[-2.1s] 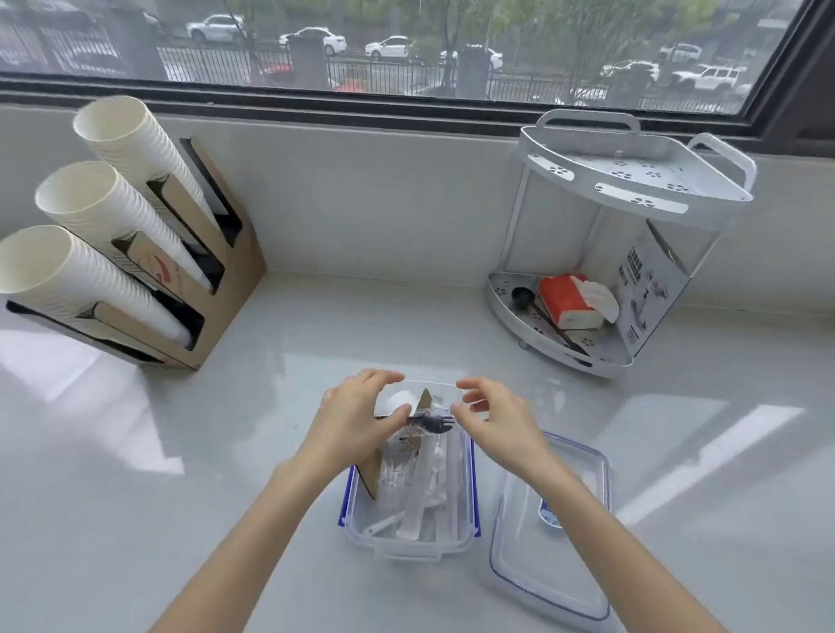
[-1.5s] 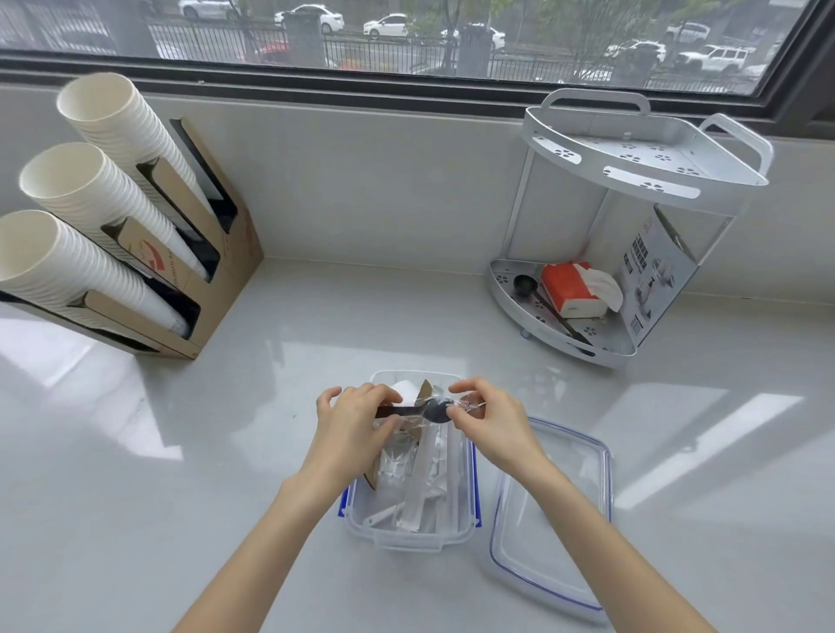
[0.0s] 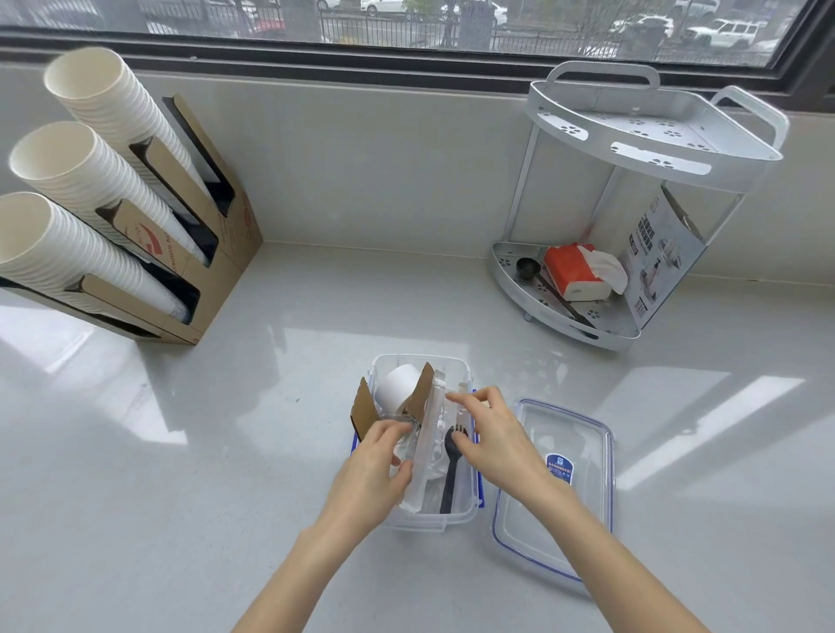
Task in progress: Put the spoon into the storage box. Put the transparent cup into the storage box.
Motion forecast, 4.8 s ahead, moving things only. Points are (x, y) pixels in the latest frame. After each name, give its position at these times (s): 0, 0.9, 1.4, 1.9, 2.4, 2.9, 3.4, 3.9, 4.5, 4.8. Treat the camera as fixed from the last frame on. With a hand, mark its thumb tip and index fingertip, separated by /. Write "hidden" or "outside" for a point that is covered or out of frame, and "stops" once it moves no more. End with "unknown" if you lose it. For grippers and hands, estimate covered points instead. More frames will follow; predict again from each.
small transparent cup: (407, 446) (406, 439) (405, 435) (397, 439) (389, 448) (386, 450) (382, 444) (381, 440) (382, 453) (382, 454)
small transparent cup: hidden hidden hidden (429, 410) (417, 413) (398, 432) (385, 437) (385, 434) (385, 446) (385, 447)
small transparent cup: hidden hidden hidden hidden hidden (441, 407) (441, 409) (439, 409) (420, 399) (391, 427)
bunch of white wrapped straws: (425, 444) (431, 435) (439, 432) (414, 470) stops
left hand: (412, 451)/(415, 413) (397, 434)/(395, 410) (402, 441)/(399, 439) (409, 449)/(412, 454) (409, 455)/(390, 411) (409, 453)/(397, 407) (402, 449)/(379, 412) (401, 446)/(378, 410) (402, 457)/(384, 424) (403, 455)/(384, 419)
right hand: (452, 421)/(444, 385) (430, 456)/(416, 450) (451, 441)/(432, 437) (449, 390)/(439, 386) (445, 388)/(432, 386) (407, 447)/(394, 443) (442, 422)/(425, 417) (442, 421)/(425, 418) (437, 390)/(426, 378) (409, 428)/(397, 421)

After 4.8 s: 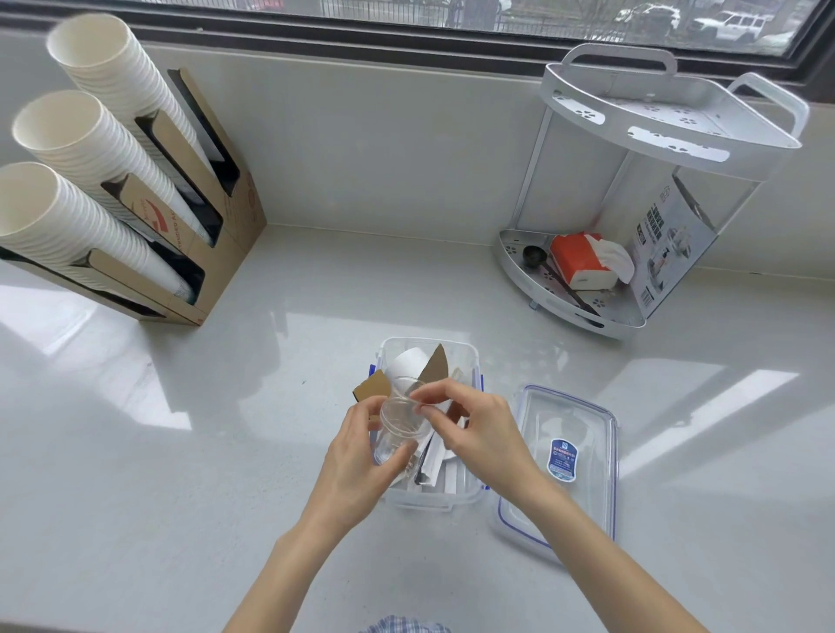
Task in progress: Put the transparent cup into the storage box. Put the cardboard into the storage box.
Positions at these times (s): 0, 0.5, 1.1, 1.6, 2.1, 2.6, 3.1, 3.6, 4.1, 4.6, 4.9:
small transparent cup: (395, 433) (395, 435) (389, 422) (427, 432) (440, 439) (445, 447) (445, 447) (445, 447) (445, 447) hidden hidden
small transparent cup: (397, 427) (396, 427) (389, 415) (425, 426) (438, 433) (445, 440) (445, 440) (445, 440) hidden hidden hidden
small transparent cup: (403, 407) (400, 417) (388, 405) (424, 417) (437, 426) (445, 435) (445, 435) (445, 435) hidden hidden hidden
brown cardboard piece: (377, 397) (377, 397) (377, 397) (377, 397) (377, 397) (398, 402) (386, 402) (376, 377) (399, 396) (381, 406) (378, 413)
brown cardboard piece: (432, 371) (432, 371) (432, 371) (432, 371) (432, 371) (432, 371) (422, 376) (430, 337) (403, 394) (389, 406) (381, 412)
left hand: (414, 436)/(396, 400) (413, 438)/(401, 392) (398, 414)/(376, 373) (437, 424)/(428, 386) (451, 434)/(428, 397) (386, 402)/(380, 393) (372, 395)/(366, 405) (352, 352)/(355, 367) (389, 375)/(407, 364) (377, 386)/(394, 367) (385, 395)/(391, 369)
right hand: (420, 409)/(408, 402) (409, 431)/(393, 428) (411, 404)/(401, 376) (435, 415)/(433, 399) (441, 431)/(444, 417) (443, 386)/(444, 349) (442, 374)/(432, 367) (446, 317)/(454, 328) (393, 365)/(412, 359) (400, 386)/(394, 373) (389, 414)/(381, 392)

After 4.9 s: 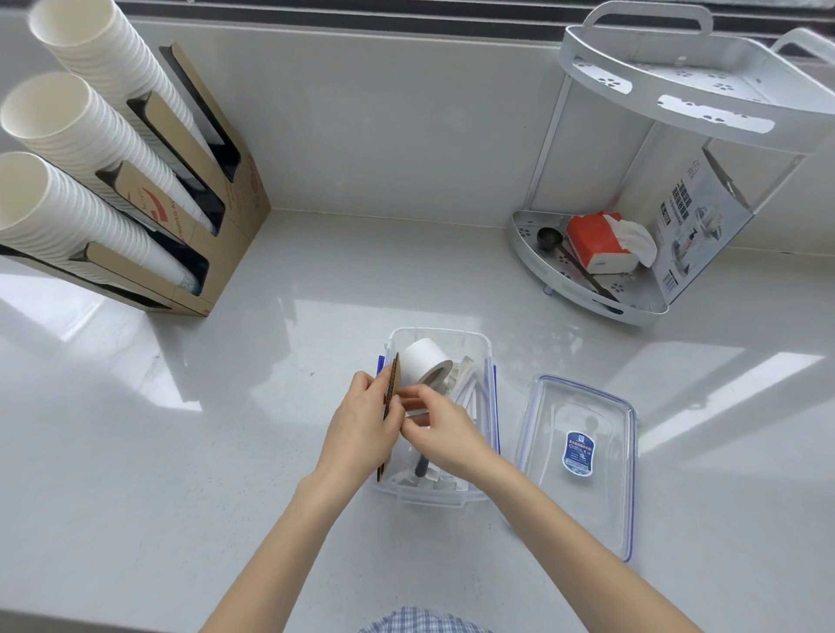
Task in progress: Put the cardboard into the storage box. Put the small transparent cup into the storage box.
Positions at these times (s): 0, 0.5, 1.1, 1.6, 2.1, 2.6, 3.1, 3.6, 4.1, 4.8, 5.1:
black plastic spork in wrapper: (424, 459) (424, 459) (424, 459) (424, 459) (437, 451) (447, 445) (445, 439) (451, 437) (456, 442) (450, 446) (450, 446)
white plastic spoon: (412, 471) (412, 471) (412, 471) (412, 471) (460, 444) hidden hidden hidden hidden (436, 460) (436, 460)
small transparent cup: hidden hidden (456, 447) (456, 412) (458, 406) (455, 407) (455, 404) (457, 401) (456, 405) (415, 440) (408, 455)
small transparent cup: hidden hidden (456, 440) (458, 404) (458, 398) (457, 400) (457, 396) (460, 394) (458, 398) (416, 432) (409, 448)
small transparent cup: hidden hidden (456, 432) (460, 395) (461, 389) (460, 390) (460, 387) (461, 385) (461, 389) (417, 423) (410, 440)
brown cardboard piece: (388, 411) (385, 430) (387, 431) (388, 426) stops
brown cardboard piece: (390, 409) (389, 429) (391, 431) (392, 426) stops
bunch of white wrapped straws: (457, 398) (457, 398) (457, 398) (457, 398) (457, 398) (463, 442) (465, 443) (472, 439) (465, 426) stops
left hand: (395, 390)/(400, 362) (393, 404)/(389, 376) (392, 410)/(388, 377) (426, 398)/(420, 374) (456, 451)/(432, 433) (433, 462)/(432, 429) (428, 451)/(425, 441) (439, 448)/(435, 435) (459, 458)/(454, 468) (387, 411)/(383, 378) (386, 412)/(383, 378)
right hand: (399, 409)/(390, 386) (395, 432)/(384, 410) (457, 431)/(452, 421) (472, 378)/(463, 374) (472, 375)/(461, 367) (469, 377)/(457, 370) (469, 374)/(458, 366) (471, 370)/(460, 361) (472, 373)/(457, 357) (420, 408)/(402, 394) (413, 424)/(394, 411)

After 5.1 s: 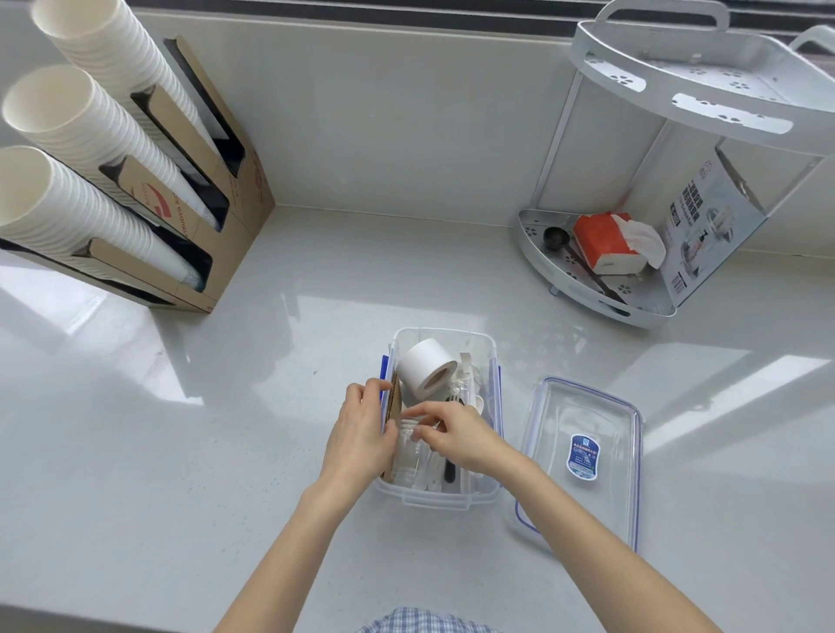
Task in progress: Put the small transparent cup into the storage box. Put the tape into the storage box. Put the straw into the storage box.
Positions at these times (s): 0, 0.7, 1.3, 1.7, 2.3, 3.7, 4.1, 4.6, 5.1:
black plastic spork in wrapper: (451, 446) (451, 446) (451, 446) (451, 446) (451, 446) hidden hidden hidden (444, 415)
brown cardboard piece: (391, 426) (391, 426) (403, 405) stops
brown cardboard piece: (395, 426) (396, 427) (408, 405) stops
bunch of white wrapped straws: (466, 420) (466, 420) (466, 420) (466, 420) (466, 420) (473, 429) (472, 417) (474, 413) (469, 393)
left hand: (389, 413)/(387, 378) (396, 402)/(386, 373) (429, 370)/(418, 341) (419, 345)/(426, 332) (437, 370)/(433, 343) (460, 406)/(449, 399) (470, 424)/(452, 395) (460, 414)/(455, 397) (469, 402)/(480, 377)
right hand: (417, 425)/(398, 411) (439, 387)/(424, 384) (452, 365)/(448, 343) (441, 354)/(449, 357) (438, 350)/(446, 348) (491, 388)/(499, 369) (495, 388)/(493, 386) (494, 389)/(493, 385) (482, 339)/(498, 308)

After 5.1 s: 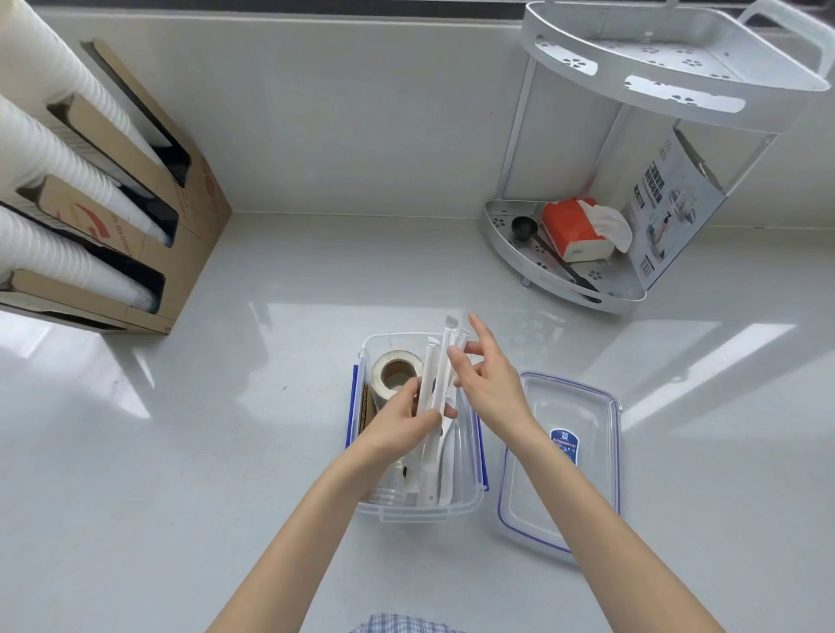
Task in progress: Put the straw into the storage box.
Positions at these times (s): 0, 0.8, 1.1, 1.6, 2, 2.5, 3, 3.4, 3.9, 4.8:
black plastic spork in wrapper: (417, 424) (421, 411) (418, 408) (406, 417) (442, 418) (448, 407) (388, 374) (370, 386) (359, 387) (436, 439)
white plastic spoon: hidden hidden hidden hidden hidden hidden (397, 413) (378, 424) (370, 423) (423, 443)
bunch of white wrapped straws: (437, 405) (435, 408) (439, 403) (457, 391) (478, 402) (481, 404) (456, 409) (437, 434) (434, 444) (442, 467)
left hand: (442, 410)/(451, 382) (443, 391)/(454, 362) (437, 386)/(450, 392) (416, 384)/(432, 379) (436, 412)/(434, 397) (445, 395)/(437, 394) (398, 358)/(399, 364) (386, 368)/(387, 379) (380, 361)/(382, 378) (436, 419)/(445, 386)
right hand: (450, 343)/(466, 309) (428, 361)/(443, 335) (438, 354)/(443, 334) (467, 341)/(460, 332) (487, 351)/(477, 344) (489, 352)/(479, 346) (458, 352)/(450, 354) (441, 377)/(438, 370) (443, 398)/(438, 367) (427, 396)/(441, 374)

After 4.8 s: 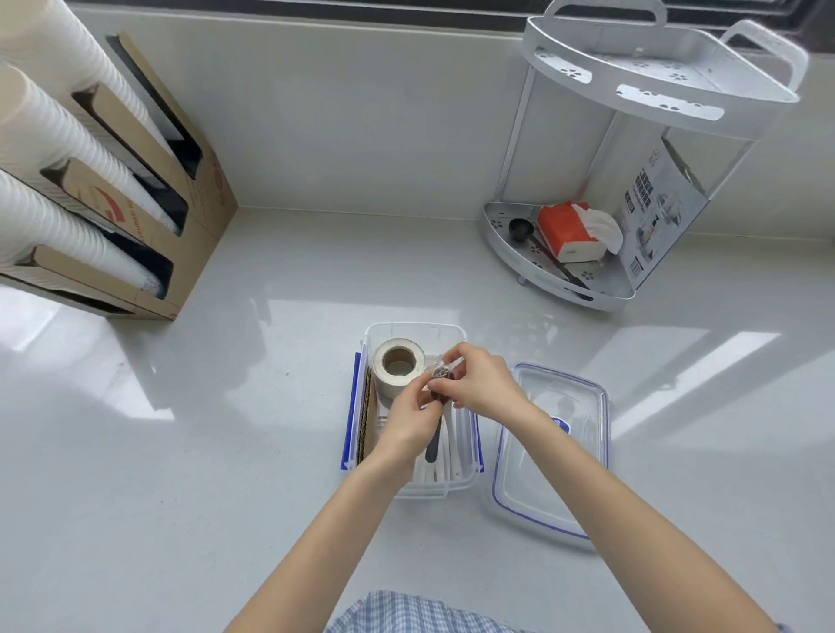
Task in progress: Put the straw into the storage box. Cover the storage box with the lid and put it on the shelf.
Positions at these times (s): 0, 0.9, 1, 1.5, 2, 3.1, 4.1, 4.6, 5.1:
black plastic spork in wrapper: (436, 418) (445, 430) (446, 431) (455, 431) (455, 431) (455, 431) hidden hidden hidden
clear lid with blue trim: (552, 449) (552, 449) (552, 449) (552, 449) (563, 450) (489, 386) (418, 401) stops
left hand: (436, 401)/(444, 371) (444, 414)/(447, 409) (444, 413)/(454, 411) (480, 372)/(478, 352) (548, 440)/(508, 407) (426, 376)/(431, 362) (365, 401)/(353, 377) (372, 404)/(350, 390) (372, 400)/(362, 407)
right hand: (428, 379)/(440, 361) (442, 393)/(440, 359) (440, 389)/(437, 356) (552, 364)/(546, 355) (601, 436)/(614, 433) (529, 374)/(533, 352) (457, 390)/(471, 365) (448, 384)/(472, 397) (463, 390)/(466, 394)

